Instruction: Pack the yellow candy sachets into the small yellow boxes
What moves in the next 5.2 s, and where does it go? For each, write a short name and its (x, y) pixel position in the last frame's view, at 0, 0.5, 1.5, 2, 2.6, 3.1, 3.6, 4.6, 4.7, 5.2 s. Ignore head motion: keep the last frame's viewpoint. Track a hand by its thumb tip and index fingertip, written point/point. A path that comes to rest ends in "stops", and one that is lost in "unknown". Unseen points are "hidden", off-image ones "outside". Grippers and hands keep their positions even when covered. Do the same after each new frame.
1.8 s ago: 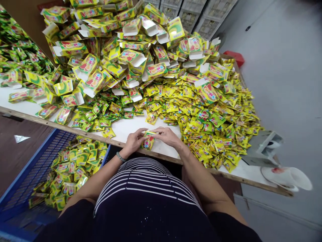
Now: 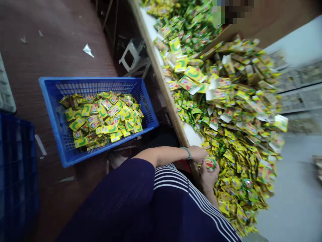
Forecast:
small yellow candy box: (210, 164) (209, 160) (211, 165) (210, 162) (210, 162) (208, 161) (206, 159) stops
left hand: (204, 162)/(203, 158) (205, 161)/(210, 152) (204, 161)/(207, 162) (207, 162)/(208, 159) (206, 160)/(210, 156) (208, 160)/(207, 155) (208, 160)/(208, 152) (200, 153)/(204, 145) (178, 143)/(179, 134) (115, 145)/(115, 138)
right hand: (203, 160)/(211, 160) (206, 160)/(212, 157) (205, 162)/(213, 162) (205, 159)/(212, 159) (206, 159)/(213, 158) (206, 158)/(212, 158) (215, 161)/(211, 156) (212, 159)/(212, 155) stops

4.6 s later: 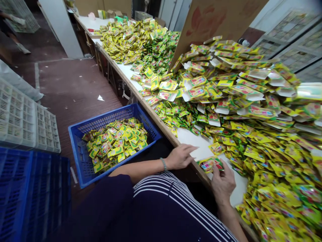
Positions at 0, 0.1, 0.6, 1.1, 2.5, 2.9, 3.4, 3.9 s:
left hand: (194, 157)/(198, 147) (168, 152)/(169, 142) (121, 165)/(122, 158) (119, 166)/(121, 159) (121, 166)/(120, 161) (117, 165)/(119, 164) (117, 166)/(119, 168) (117, 166)/(119, 168)
right hand: (214, 163)/(220, 159) (215, 163)/(221, 159) (215, 163)/(222, 159) (215, 163)/(223, 160) (147, 126)/(148, 115) (157, 124)/(152, 114) (158, 124)/(153, 121) (158, 125)/(154, 122)

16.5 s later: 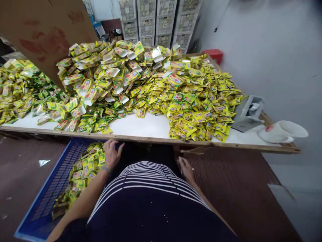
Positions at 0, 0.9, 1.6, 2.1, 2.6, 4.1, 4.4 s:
yellow candy sachet: (140, 114) (140, 114) (140, 114) (140, 114) (140, 114) (141, 116) (142, 121)
left hand: (121, 144)/(116, 141) (116, 200)/(110, 196) unknown

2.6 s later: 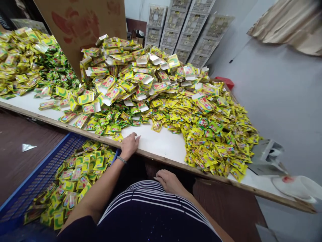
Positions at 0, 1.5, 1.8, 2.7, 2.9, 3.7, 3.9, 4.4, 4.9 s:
small yellow candy box: (111, 95) (111, 95) (111, 95) (111, 95) (111, 95) (148, 136) (148, 133) (150, 137) (153, 136)
green candy sachet: hidden (146, 125) (153, 130) (156, 127) (158, 130) (160, 131) (159, 131) (162, 130) (161, 128)
yellow candy sachet: (157, 126) (160, 131) (163, 137) stops
left hand: (139, 136)/(136, 136) (147, 128)/(145, 124) (155, 133)/(149, 126) (158, 129)/(151, 130) (154, 128)/(150, 126) (143, 128)/(142, 126) (152, 133)/(145, 132) (156, 133)/(153, 132) (160, 135)/(158, 133)
right hand: (155, 177)/(157, 181) (159, 127)/(159, 127) (156, 127)/(158, 129) (157, 126)/(158, 127) (155, 128)/(156, 130) (157, 131)/(157, 130) (155, 131)/(156, 130) (160, 127)/(159, 127) (159, 129)/(158, 125)

